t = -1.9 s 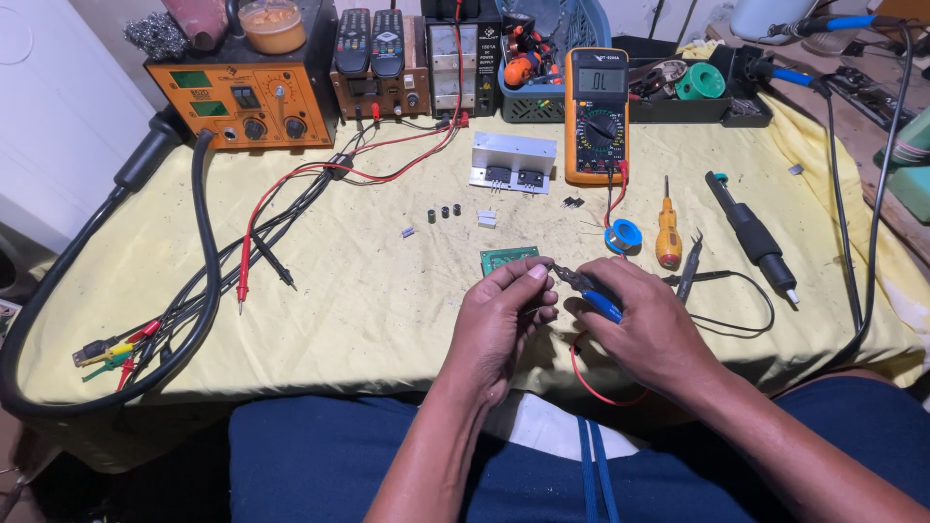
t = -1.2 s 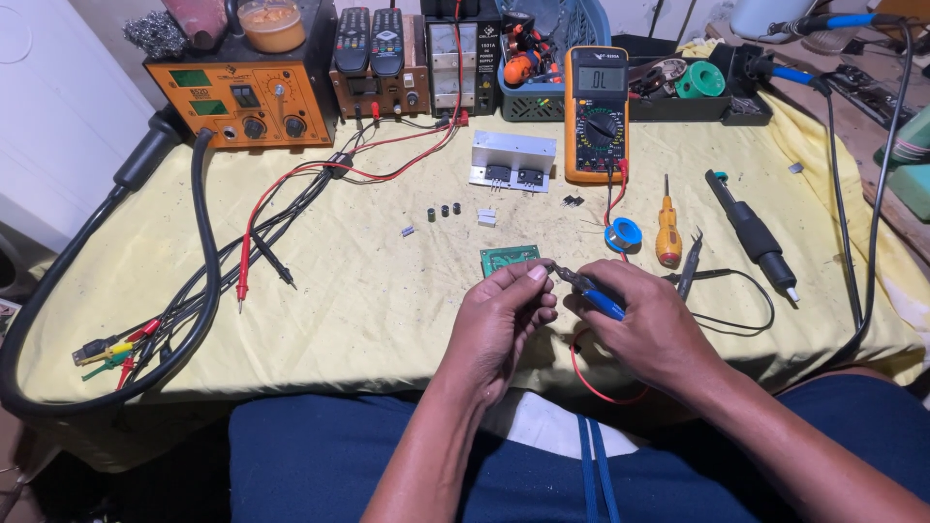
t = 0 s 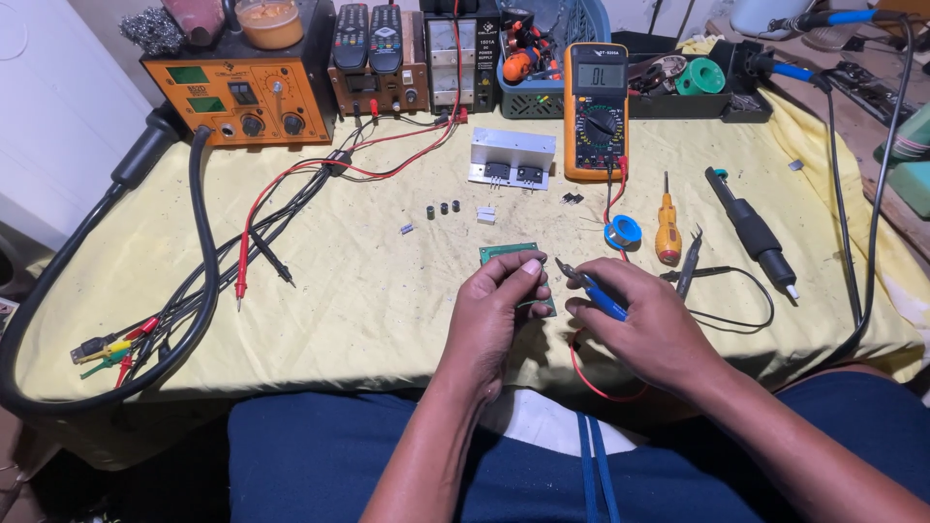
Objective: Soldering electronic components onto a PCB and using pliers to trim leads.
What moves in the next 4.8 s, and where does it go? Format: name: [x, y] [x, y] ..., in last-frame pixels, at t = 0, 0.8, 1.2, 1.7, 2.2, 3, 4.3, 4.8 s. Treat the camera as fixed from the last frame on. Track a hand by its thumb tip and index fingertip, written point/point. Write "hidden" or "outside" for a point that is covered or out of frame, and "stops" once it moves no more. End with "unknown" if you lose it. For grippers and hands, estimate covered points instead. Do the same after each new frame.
blue-handled cutting pliers: [594, 292] [589, 295] [591, 297] [591, 297] [592, 300] [599, 289] [663, 283] [663, 283]
green circuit board: [509, 261] [509, 261] [509, 261] [509, 261] [509, 261] [509, 261] [509, 261] [521, 282]
left hand: [538, 266]/[544, 258] [539, 265]/[547, 258] [540, 267]/[547, 260] [541, 267]/[547, 260] [542, 270]/[548, 263] [544, 270]/[549, 262] [540, 267]/[537, 256] [511, 298]/[481, 266]
right hand: [582, 309]/[567, 275] [575, 314]/[564, 279] [575, 315]/[564, 281] [575, 312]/[563, 277] [581, 316]/[564, 286] [577, 307]/[570, 277] [549, 273]/[539, 263] [551, 277]/[547, 279]

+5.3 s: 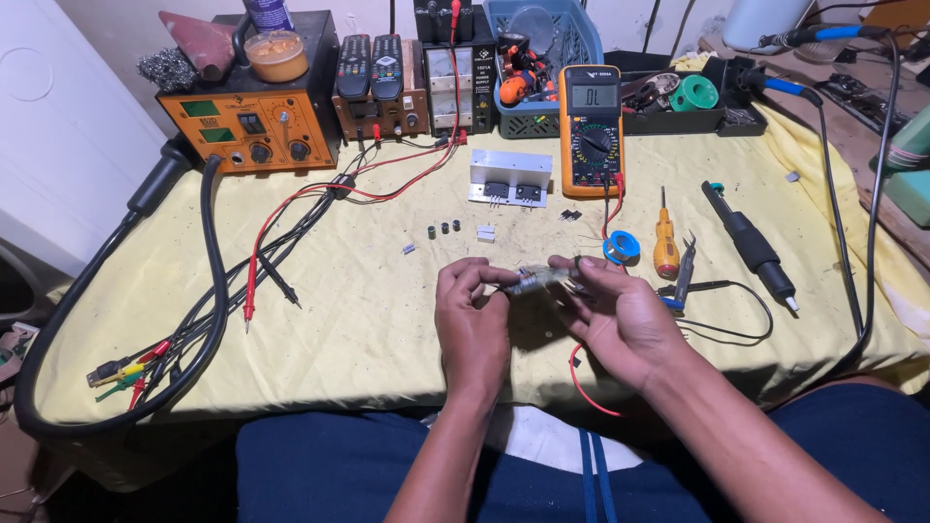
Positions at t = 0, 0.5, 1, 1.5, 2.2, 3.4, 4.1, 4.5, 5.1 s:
left hand: [501, 301]/[516, 283] [497, 277]/[491, 255] [512, 299]/[499, 271] [517, 300]/[505, 270] [522, 300]/[509, 268] stops
right hand: [577, 263]/[573, 261] [570, 280]/[565, 278] [553, 284]/[551, 282] [540, 285]/[539, 283] [543, 281]/[542, 277] [547, 282]/[545, 287] [548, 278]/[549, 285] [545, 278]/[543, 284] [542, 280]/[540, 286]

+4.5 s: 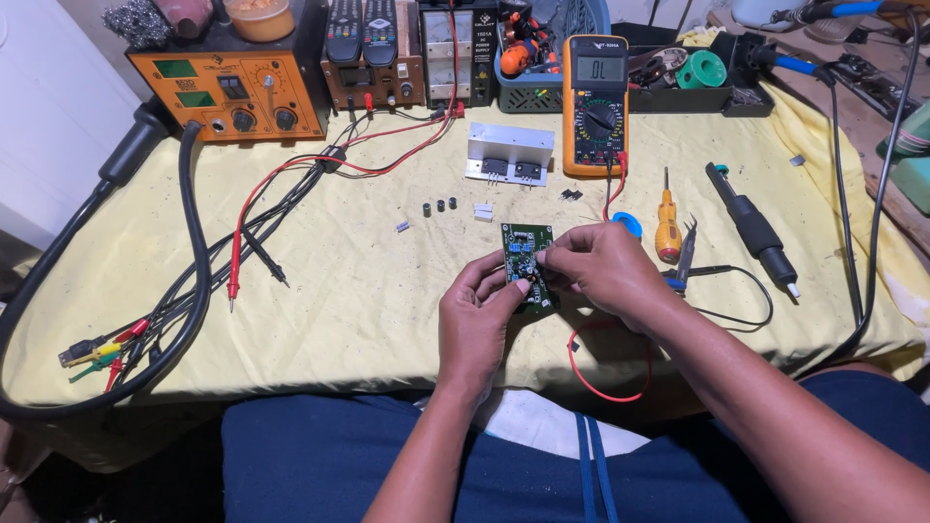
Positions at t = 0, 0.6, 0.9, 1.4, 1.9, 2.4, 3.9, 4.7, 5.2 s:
left hand: [525, 284]/[510, 253] [525, 282]/[511, 256] [526, 282]/[512, 256] [526, 283]/[512, 257] [526, 284]/[513, 257] [525, 282]/[511, 254] [501, 302]/[530, 278] [495, 293]/[478, 263] [502, 275]/[491, 257]

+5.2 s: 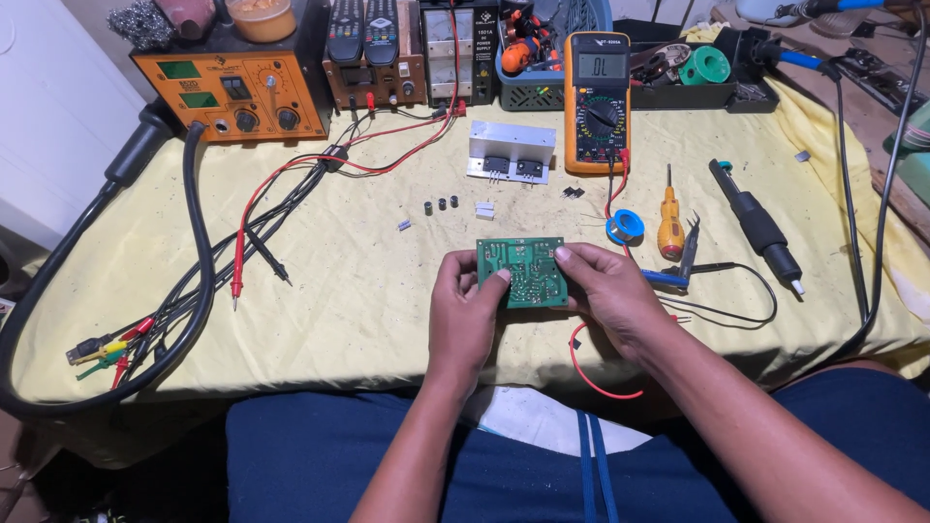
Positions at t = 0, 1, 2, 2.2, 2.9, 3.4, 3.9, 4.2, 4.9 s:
left hand: [504, 274]/[493, 256] [502, 277]/[498, 261] [503, 267]/[500, 258] [505, 267]/[505, 254] [515, 270]/[512, 260] [518, 272]/[511, 260] [514, 269]/[510, 253] [507, 261]/[506, 246] [499, 281]/[497, 259]
right hand: [558, 253]/[545, 252] [523, 273]/[532, 264] [538, 271]/[539, 250] [554, 266]/[550, 244] [552, 270]/[551, 254] [553, 273]/[553, 254] [552, 272]/[552, 253] [562, 257]/[559, 242] [623, 255]/[610, 242]

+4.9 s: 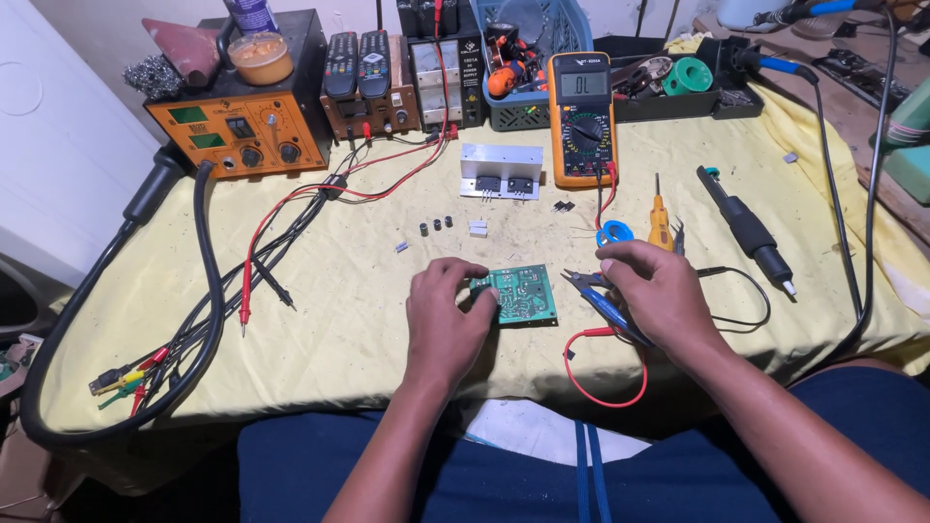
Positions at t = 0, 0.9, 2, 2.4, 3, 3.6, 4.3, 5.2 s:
blue and black soldering iron: [821, 12] [821, 12] hidden hidden [711, 208] [662, 261] [659, 260] [663, 253]
left hand: [490, 297]/[488, 276] [507, 297]/[486, 271] [498, 285]/[486, 266] [495, 286]/[482, 269] [517, 304]/[502, 279] [533, 324]/[511, 294] [538, 328]/[521, 299] [498, 290]/[481, 276]
right hand: [609, 265]/[597, 253] [663, 185]/[649, 183] unknown

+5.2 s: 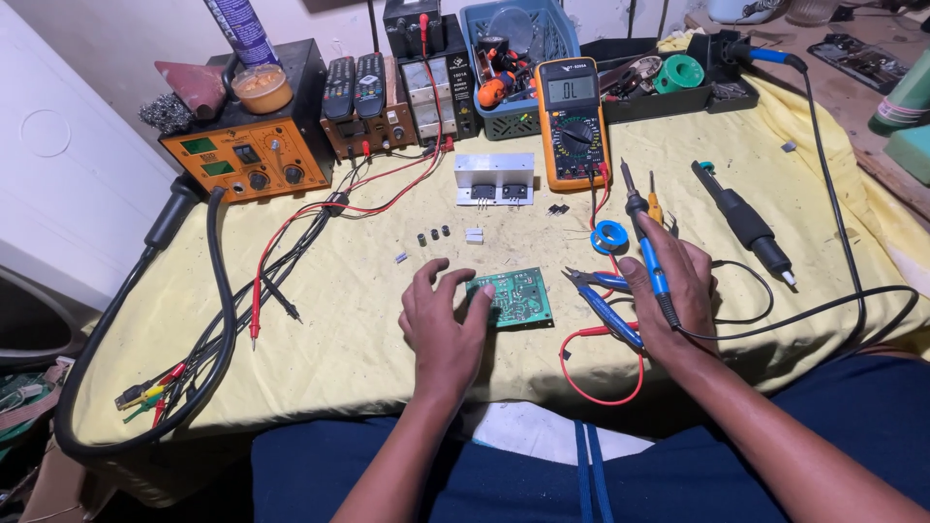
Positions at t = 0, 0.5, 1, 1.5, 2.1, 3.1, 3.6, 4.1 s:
blue and black soldering iron: [645, 243] [660, 215] [650, 202] [621, 267] [617, 270] [615, 254] [634, 295] [632, 301]
blue solder wire spool: [609, 237] [609, 237] [608, 236] [560, 298] [546, 334] [471, 318] [475, 308] [481, 309]
left hand: [489, 289]/[474, 277] [488, 274]/[484, 264] [484, 293]/[483, 276] [546, 295]/[547, 272] [562, 326]/[564, 327] [494, 304]/[501, 303] [490, 294]/[493, 298] [496, 297]/[493, 303]
right hand: [626, 259]/[639, 219] [628, 230]/[634, 214] [600, 244]/[632, 209] [552, 310]/[597, 267] [565, 305]/[598, 273] [590, 242]/[588, 222] [607, 281]/[603, 273] [601, 288]/[596, 283]

